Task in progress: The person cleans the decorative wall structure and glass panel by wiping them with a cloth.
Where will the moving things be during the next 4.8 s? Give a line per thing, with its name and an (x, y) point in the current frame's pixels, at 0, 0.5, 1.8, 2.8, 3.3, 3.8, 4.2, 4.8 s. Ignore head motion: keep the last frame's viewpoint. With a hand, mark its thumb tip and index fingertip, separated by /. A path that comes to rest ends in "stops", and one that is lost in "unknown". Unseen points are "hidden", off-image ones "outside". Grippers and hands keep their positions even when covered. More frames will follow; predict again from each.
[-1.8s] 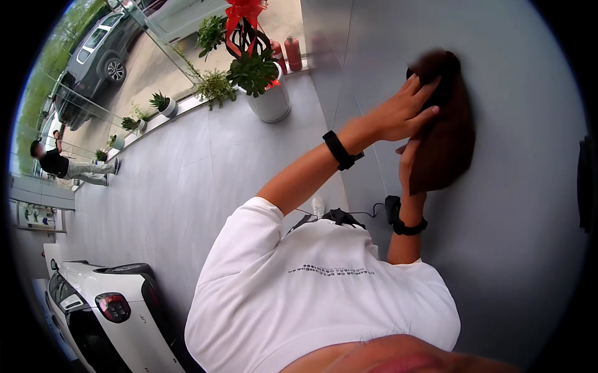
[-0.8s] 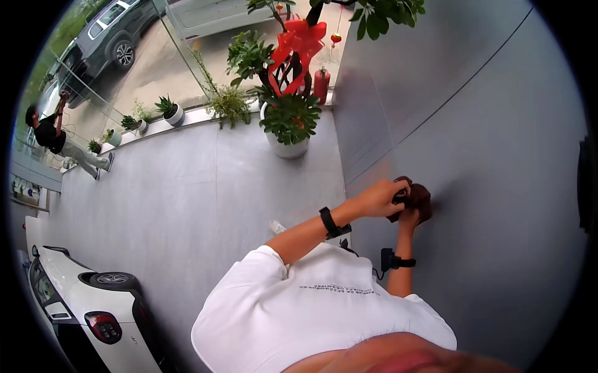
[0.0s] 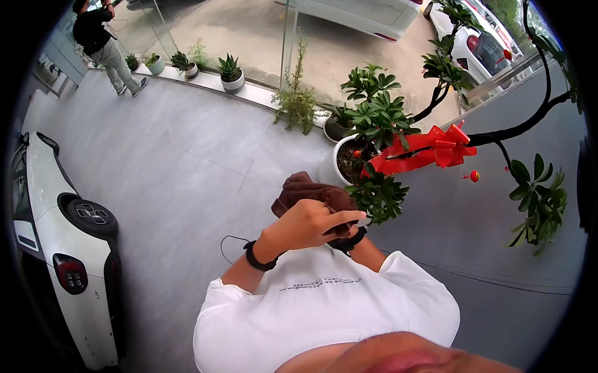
brown cleaning cloth: (310, 197) (295, 62) outside (324, 37) (367, 57) (359, 49) (356, 23) (306, 37)
left hand: (344, 229)/(364, 215) (288, 56)/(289, 40) outside outside outside outside outside (290, 17)/(291, 25)
right hand: (317, 205)/(316, 193) (308, 58)/(289, 57) outside (326, 34)/(322, 40) (376, 57)/(368, 59) (370, 46)/(368, 52) (354, 19)/(357, 21) (315, 33)/(313, 40)

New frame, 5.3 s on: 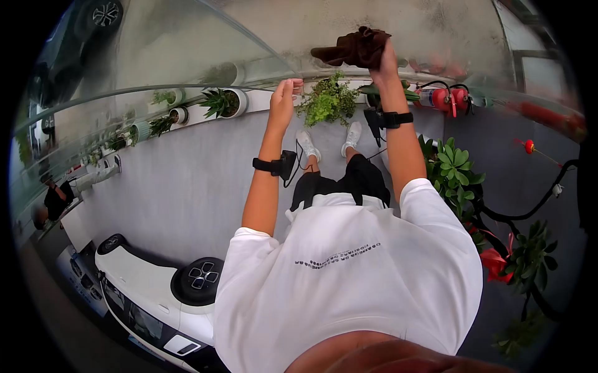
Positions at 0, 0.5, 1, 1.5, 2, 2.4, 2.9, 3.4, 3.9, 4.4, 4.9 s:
brown cleaning cloth: (357, 48) (349, 60) (444, 64) (314, 66) (409, 57) (351, 44) (225, 72) (237, 76) (251, 83) (243, 108) (189, 97)
left hand: (290, 81)/(301, 83) (324, 80)/(321, 79) (325, 123)/(322, 113) (322, 129)/(322, 120) (319, 129)/(320, 118) (280, 128)/(275, 111) (213, 136)/(185, 115) (241, 108)/(235, 93) (246, 114)/(265, 112) (198, 162)/(206, 116) (167, 108)/(186, 104)
right hand: (386, 36)/(371, 31) (360, 50)/(350, 48) (462, 67)/(455, 55) (327, 51)/(317, 50) (429, 49)/(425, 47) (393, 17)/(379, 10) (201, 97)/(205, 79) (216, 90)/(220, 71) (233, 90)/(247, 69) (234, 105)/(252, 87) (195, 75)/(193, 73)

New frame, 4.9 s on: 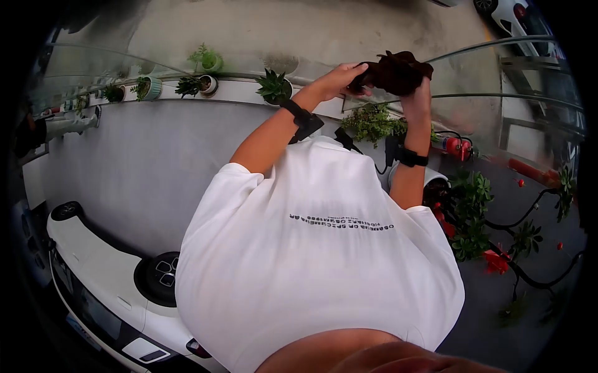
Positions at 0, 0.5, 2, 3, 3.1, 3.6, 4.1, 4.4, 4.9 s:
brown cleaning cloth: (394, 74) (428, 16) (378, 41) (325, 41) (351, 53) (359, 60) (348, 58) (360, 48) (356, 41)
left hand: (366, 66)/(373, 74) (411, 18)/(413, 5) (376, 54)/(380, 51) (318, 48)/(325, 45) (347, 58)/(354, 56) (357, 62)/(363, 61) (342, 57)/(347, 64) (349, 40)/(358, 48) (345, 35)/(353, 42)
right hand: (422, 68)/(405, 60) (445, 20)/(442, 17) (370, 38)/(371, 34) (313, 40)/(325, 40) (345, 52)/(354, 57) (362, 54)/(367, 62) (353, 47)/(356, 58) (374, 37)/(372, 46) (371, 28)/(369, 37)

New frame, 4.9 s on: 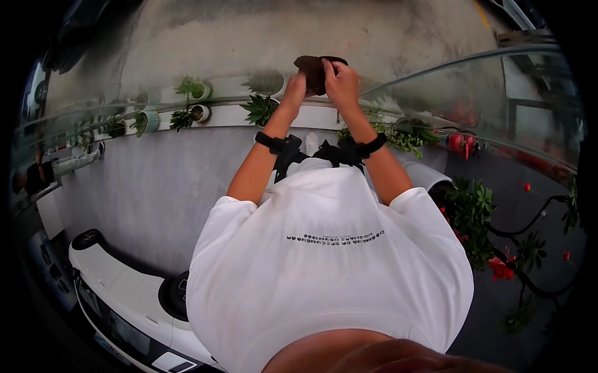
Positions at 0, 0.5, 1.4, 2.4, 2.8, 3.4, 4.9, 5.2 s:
brown cleaning cloth: (316, 72) (307, 73) (337, 83) (284, 82) (274, 74) (270, 76) (215, 89) (201, 76)
left hand: (304, 67)/(317, 70) (299, 68)/(313, 71) (328, 89)/(330, 85) (281, 87)/(274, 77) (267, 83)/(262, 71) (263, 82)/(258, 70) (212, 99)/(211, 90) (199, 87)/(196, 74)
right hand: (327, 57)/(329, 66) (315, 61)/(318, 68) (349, 78)/(345, 79) (297, 77)/(293, 82) (281, 67)/(289, 70) (282, 70)/(281, 71) (218, 86)/(225, 90) (204, 72)/(209, 72)

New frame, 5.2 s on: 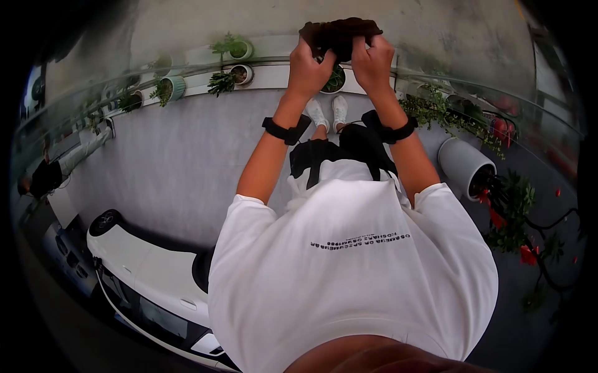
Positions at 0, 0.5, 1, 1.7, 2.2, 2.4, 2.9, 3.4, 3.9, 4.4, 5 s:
brown cleaning cloth: (339, 36) (317, 50) (444, 56) (288, 40) (244, 47) (332, 42) (290, 42) (233, 46) (323, 34) (171, 62) (140, 71)
left hand: (333, 50)/(325, 30) (320, 54)/(318, 42) (425, 59)/(419, 39) (287, 49)/(290, 43) (238, 56)/(247, 49) (293, 33)/(308, 49) (283, 47)/(285, 41) (224, 48)/(242, 39) (304, 27)/(339, 29) (172, 57)/(178, 45) (137, 69)/(150, 54)
right hand: (354, 33)/(354, 34) (329, 50)/(327, 44) (452, 67)/(461, 53) (284, 40)/(286, 29) (236, 51)/(248, 34) (350, 36)/(382, 40) (307, 36)/(314, 28) (228, 50)/(235, 40) (326, 28)/(337, 17) (157, 75)/(169, 58) (136, 91)/(137, 68)

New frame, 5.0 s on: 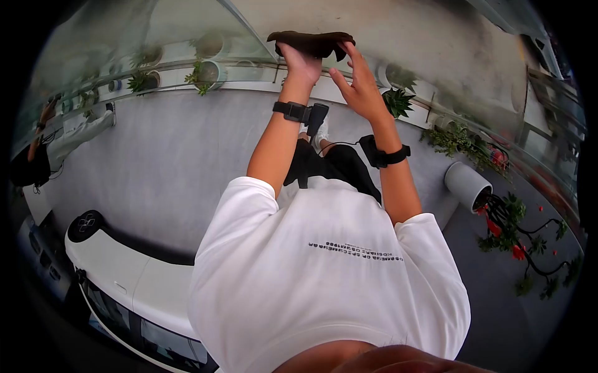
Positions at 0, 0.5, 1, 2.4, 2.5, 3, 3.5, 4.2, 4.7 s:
brown cleaning cloth: (312, 43) (368, 102) (407, 80) (235, 77) (234, 75) (255, 73) (234, 73) (246, 96) (174, 103)
left hand: (280, 35)/(307, 25) (374, 126)/(382, 106) (173, 127)/(146, 105) (157, 37)/(75, 48) (158, 40)/(69, 54) (163, 44)/(76, 46) (156, 46)/(72, 54) (226, 129)/(208, 89) (160, 105)/(166, 81)
right hand: (330, 73)/(345, 43) (375, 112)/(388, 85) (398, 83)/(420, 58) (225, 92)/(234, 63) (223, 98)/(232, 65) (235, 90)/(245, 67) (225, 86)/(240, 53) (219, 96)/(232, 108) (191, 170)/(191, 125)

